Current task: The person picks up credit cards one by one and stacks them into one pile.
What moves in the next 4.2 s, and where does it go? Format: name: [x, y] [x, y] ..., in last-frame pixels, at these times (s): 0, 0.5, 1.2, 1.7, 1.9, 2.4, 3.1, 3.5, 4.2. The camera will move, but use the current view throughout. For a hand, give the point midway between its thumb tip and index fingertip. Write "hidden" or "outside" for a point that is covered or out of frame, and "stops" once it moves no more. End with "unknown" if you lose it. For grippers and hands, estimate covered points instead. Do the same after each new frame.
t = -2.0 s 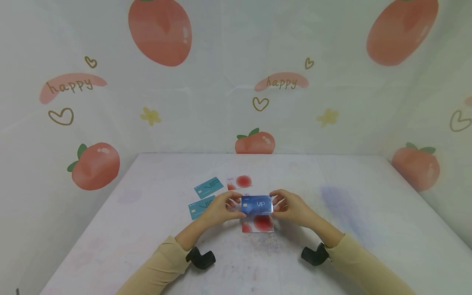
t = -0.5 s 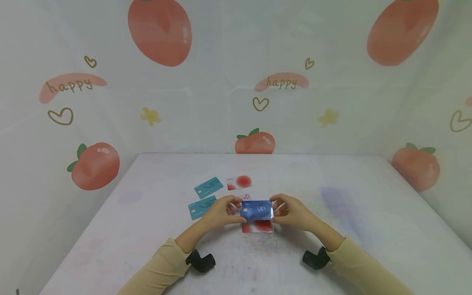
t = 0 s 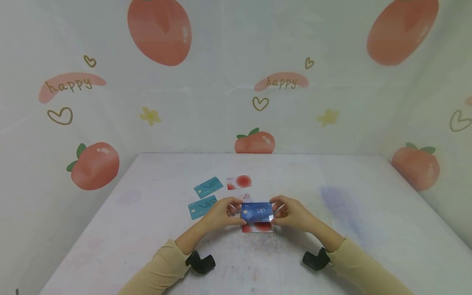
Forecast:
dark blue VIP card: [257, 212] [257, 215] [257, 217] [257, 218] stops
left hand: [242, 215] [242, 217] [242, 219] [242, 221] [242, 221] [243, 223] stops
right hand: [269, 214] [269, 217] [269, 219] [269, 221] [269, 221] [269, 223] stops

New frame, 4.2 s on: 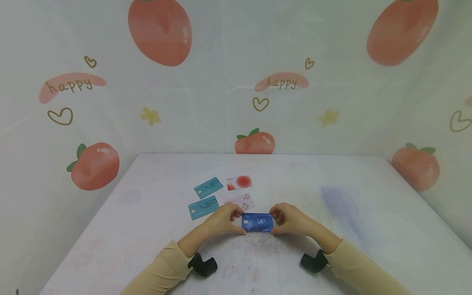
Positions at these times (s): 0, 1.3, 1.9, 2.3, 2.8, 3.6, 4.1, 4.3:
left hand: [243, 226] [243, 226] [243, 226] [243, 225] [243, 224] [239, 215] [227, 206] [225, 205]
right hand: [269, 226] [269, 226] [269, 225] [269, 226] [269, 223] [266, 212] [261, 201] [258, 198]

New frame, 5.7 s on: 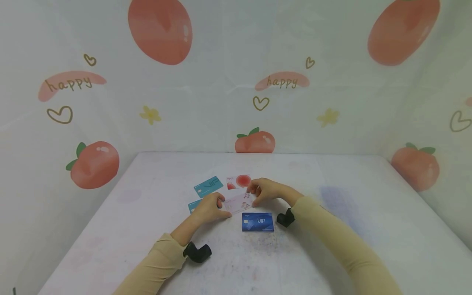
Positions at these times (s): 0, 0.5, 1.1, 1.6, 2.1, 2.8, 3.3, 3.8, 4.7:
pale pink floral card: [238, 202] [239, 202] [239, 201] [241, 196] [244, 193] [247, 193] [250, 194] [253, 196] [256, 202]
left hand: [226, 210] [226, 209] [228, 208] [229, 200] [231, 197] [233, 196] [235, 198] [238, 198] [241, 203]
right hand: [248, 201] [248, 200] [248, 199] [251, 193] [254, 192] [258, 194] [261, 195] [264, 197] [267, 203]

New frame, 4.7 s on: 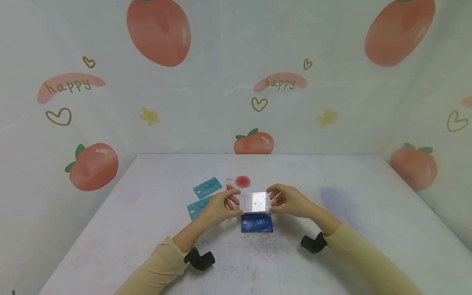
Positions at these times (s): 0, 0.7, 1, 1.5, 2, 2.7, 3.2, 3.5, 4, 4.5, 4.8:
pale pink floral card: [254, 202] [256, 206] [256, 207] [257, 210] [257, 213] [257, 217] [257, 219] stops
left hand: [240, 204] [242, 208] [242, 211] [242, 213] [243, 215] [242, 219] [242, 221] [243, 223] stops
right hand: [266, 203] [267, 207] [268, 209] [268, 212] [269, 216] [269, 219] [268, 222] [269, 223] stops

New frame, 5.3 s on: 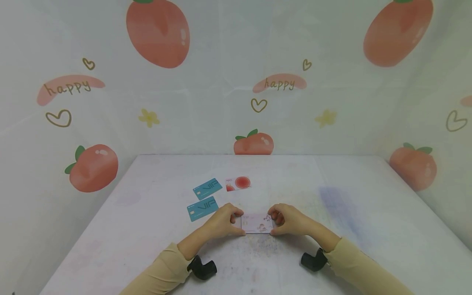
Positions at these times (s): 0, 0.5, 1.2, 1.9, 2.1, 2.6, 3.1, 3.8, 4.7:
left hand: [242, 226] [242, 226] [239, 220] [231, 207] [229, 201] [224, 190] [224, 185] stops
right hand: [269, 226] [268, 227] [268, 220] [260, 203] [256, 197] [250, 187] [247, 183] stops

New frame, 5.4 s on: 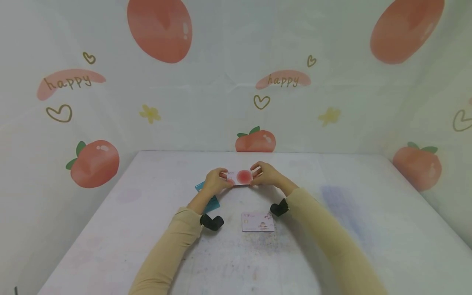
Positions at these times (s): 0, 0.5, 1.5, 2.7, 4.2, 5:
white card with red circles: [240, 178] [243, 178] [246, 181] [252, 189] [255, 199] [256, 206]
left hand: [228, 178] [230, 179] [232, 183] [238, 190] [241, 201] [242, 208]
right hand: [249, 178] [253, 178] [257, 182] [264, 190] [267, 202] [269, 209]

